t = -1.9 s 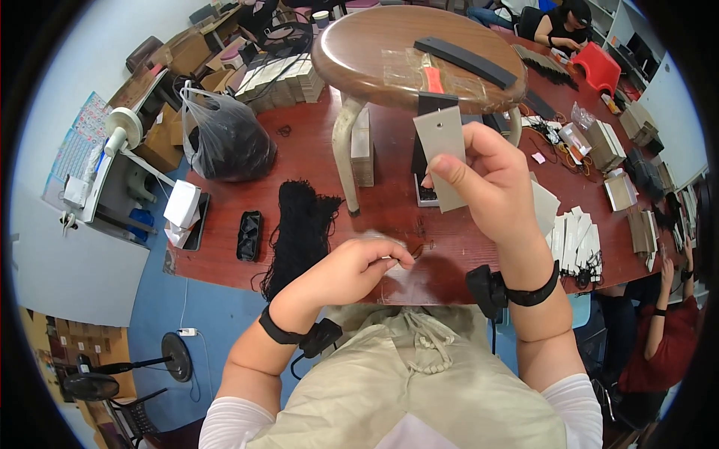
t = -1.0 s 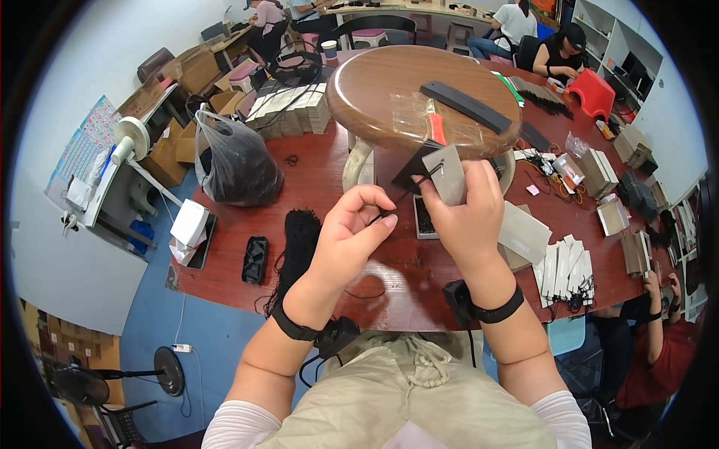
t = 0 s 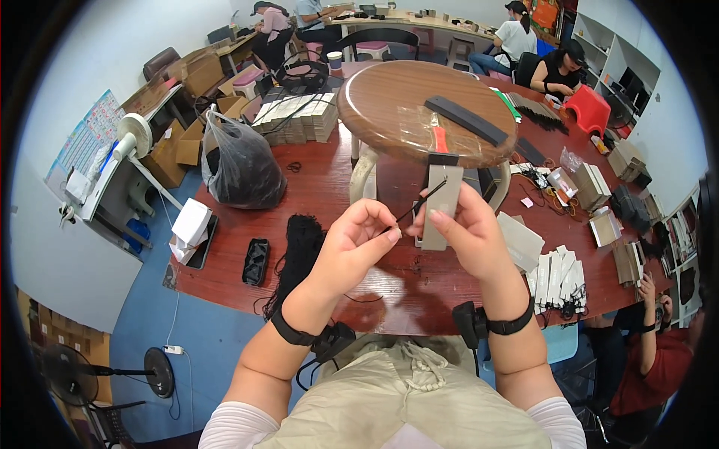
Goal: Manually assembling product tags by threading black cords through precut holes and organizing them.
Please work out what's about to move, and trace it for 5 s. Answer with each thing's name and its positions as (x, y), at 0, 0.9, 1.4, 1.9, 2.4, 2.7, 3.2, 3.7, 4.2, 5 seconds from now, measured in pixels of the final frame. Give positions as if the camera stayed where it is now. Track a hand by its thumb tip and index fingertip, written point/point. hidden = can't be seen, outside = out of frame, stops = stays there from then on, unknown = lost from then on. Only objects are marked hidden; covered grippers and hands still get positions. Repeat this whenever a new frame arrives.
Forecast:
grey paper hang tag: (440, 207) (409, 240) (403, 262) (401, 290) (405, 289) (408, 292) (409, 290) (428, 299) (564, 250) (553, 269)
black cord: (413, 208) (431, 238) (414, 252) (414, 270) (413, 282) (436, 283) (426, 291) (438, 289) (569, 292) hidden
black cord: (364, 300) (364, 300) (364, 300) hidden hidden hidden hidden hidden (374, 298) (419, 279)
left hand: (395, 236)/(392, 221) (387, 252)/(392, 246) (373, 259)/(385, 251) (401, 266)/(402, 247) (408, 305)/(414, 278) (405, 306)/(413, 281) (405, 307)/(420, 281) (413, 310)/(428, 290) (368, 295)/(366, 285) (410, 285)/(409, 280)
right hand: (432, 221)/(422, 196) (459, 199)/(452, 214) (465, 253)/(462, 234) (417, 279)/(405, 267) (418, 282)/(413, 278) (461, 266)/(457, 265) (438, 290)/(457, 299) (432, 293)/(437, 297) (573, 281)/(569, 282) (426, 280)/(420, 273)

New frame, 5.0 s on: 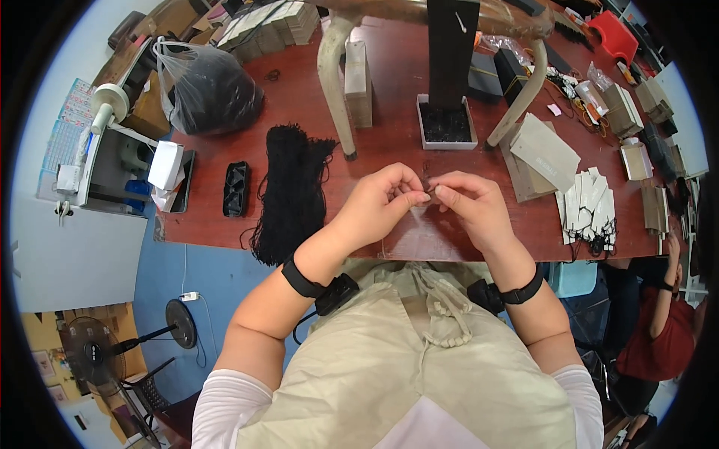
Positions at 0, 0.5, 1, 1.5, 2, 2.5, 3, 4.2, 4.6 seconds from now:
black cord: (429, 192) (434, 189) (424, 175) (422, 199) (427, 186) (426, 195) (425, 182) (417, 187) (419, 188)
left hand: (418, 199)/(416, 193) (422, 199)/(418, 191) (330, 197)/(346, 198) (412, 207)/(420, 210) (414, 197)/(423, 191) (419, 215)/(424, 197) (421, 188)/(429, 179) (400, 181)/(405, 185) (404, 183)/(408, 188)
right hand: (438, 192)/(430, 183) (446, 188)/(435, 179) (530, 160)/(518, 159) (435, 197)/(426, 188) (453, 174)/(437, 172) (438, 187)/(429, 180) (432, 186)/(426, 178) (427, 196)/(435, 192) (427, 193)/(442, 183)

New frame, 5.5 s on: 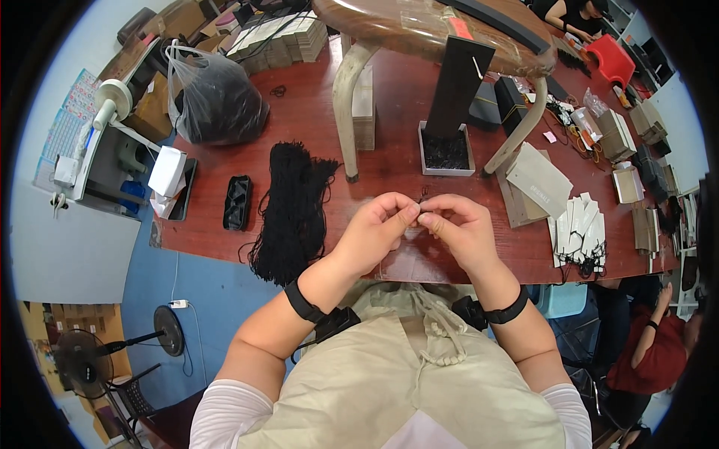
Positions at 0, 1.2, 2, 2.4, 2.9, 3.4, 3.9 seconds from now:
black cord: (420, 211) (423, 234) (431, 207) (430, 204) (432, 210) (433, 214) (434, 216)
left hand: (413, 207)/(416, 213) (414, 235)/(409, 235) (418, 218)/(420, 213) (418, 216)/(420, 215) (420, 226)/(422, 222) stops
right hand: (425, 218)/(424, 208) (445, 222)/(446, 221) (428, 219)/(431, 212) (430, 218)/(434, 212) (432, 221)/(435, 216) (437, 216)/(442, 217) (438, 222)/(448, 218)

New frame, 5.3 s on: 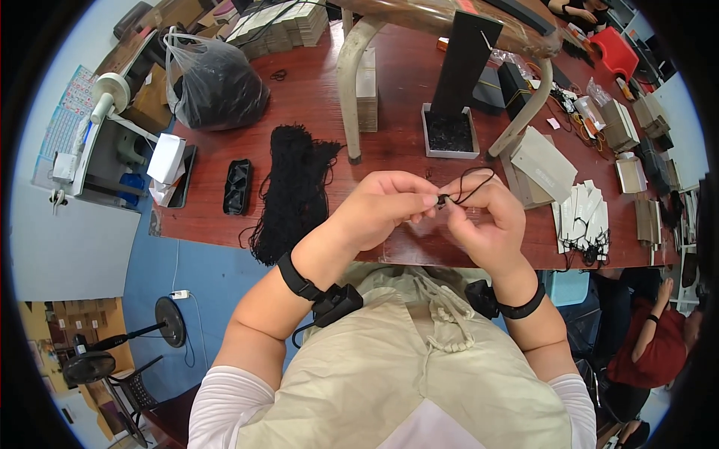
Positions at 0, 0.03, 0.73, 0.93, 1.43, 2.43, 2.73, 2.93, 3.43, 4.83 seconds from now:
black cord: (463, 190) (463, 190) (458, 192) (451, 193) (440, 195) (437, 194) (445, 189) (444, 191) (438, 193) (434, 227)
left hand: (424, 200)/(438, 193) (425, 201)/(438, 194) (426, 204)/(437, 202) (426, 204)/(432, 201) (425, 209)/(430, 203) (419, 199)/(424, 193) (424, 201)/(428, 189) (426, 203)/(430, 191) (418, 202)/(423, 194) (427, 223)/(420, 223)
right hand: (452, 208)/(462, 205) (452, 209)/(462, 206) (448, 210)/(459, 207) (448, 208)/(457, 204) (467, 194)/(468, 181) (455, 196)/(448, 185) (466, 197)/(463, 181) (465, 198)/(466, 187) (457, 201)/(455, 192) (447, 233)/(446, 226)

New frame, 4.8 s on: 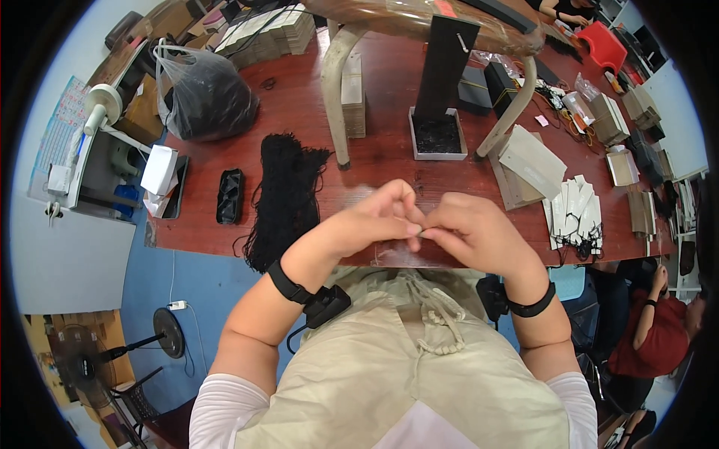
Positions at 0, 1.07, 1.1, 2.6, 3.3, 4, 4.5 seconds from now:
grey paper hang tag: (536, 164) (537, 148) (543, 146) (457, 43) (476, 50) (500, 74) (486, 82)
black cord: (422, 229) (403, 190) (401, 187) (457, 60) (410, 89) (427, 87) (438, 98)
black board with hook needle: (445, 68) (445, 68) (445, 68) (445, 68) (444, 79) (440, 84) (446, 81)
left hand: (416, 225)/(408, 225) (394, 199)/(399, 210) (394, 198)/(399, 208) (434, 89)/(436, 76) (418, 100)/(403, 81) (411, 117)/(406, 125) (407, 119)/(412, 138)
right hand: (436, 234)/(435, 227) (528, 162)/(545, 141) (528, 158)/(548, 137) (436, 99)/(454, 92) (463, 106)/(485, 98) (492, 116)/(460, 95) (480, 142)/(475, 102)

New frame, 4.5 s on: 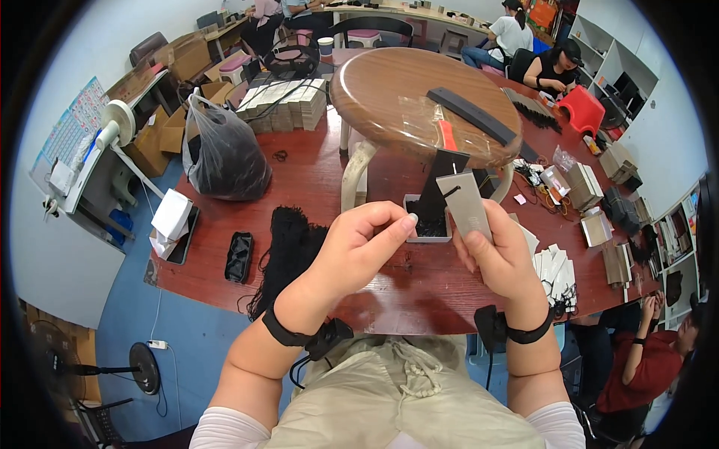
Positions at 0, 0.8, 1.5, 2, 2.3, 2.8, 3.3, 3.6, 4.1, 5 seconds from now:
grey paper hang tag: (466, 211) (418, 244) (426, 292) (422, 312) (404, 304) (404, 297) (405, 297) (409, 300) (428, 298) (533, 279)
black cord: (433, 205) (428, 224) (441, 282) (438, 288) (417, 284) (420, 286) (415, 295) (413, 296) (469, 296) hidden
left hand: (409, 222)/(410, 235) (394, 257)/(405, 262) (388, 287)/(390, 283) (407, 285)/(422, 281) (409, 310)/(408, 279) (404, 310)/(412, 280) (405, 314)/(414, 283) (407, 315)/(416, 289) (397, 302)/(403, 266) (376, 293)/(372, 287)
right hand: (461, 237)/(459, 206) (450, 204)/(445, 209) (486, 280)/(468, 270) (434, 293)/(418, 261) (417, 290)/(409, 284) (440, 276)/(435, 272) (423, 298)/(426, 305) (419, 291)/(423, 305) (462, 299)/(466, 295) (408, 299)/(402, 285)

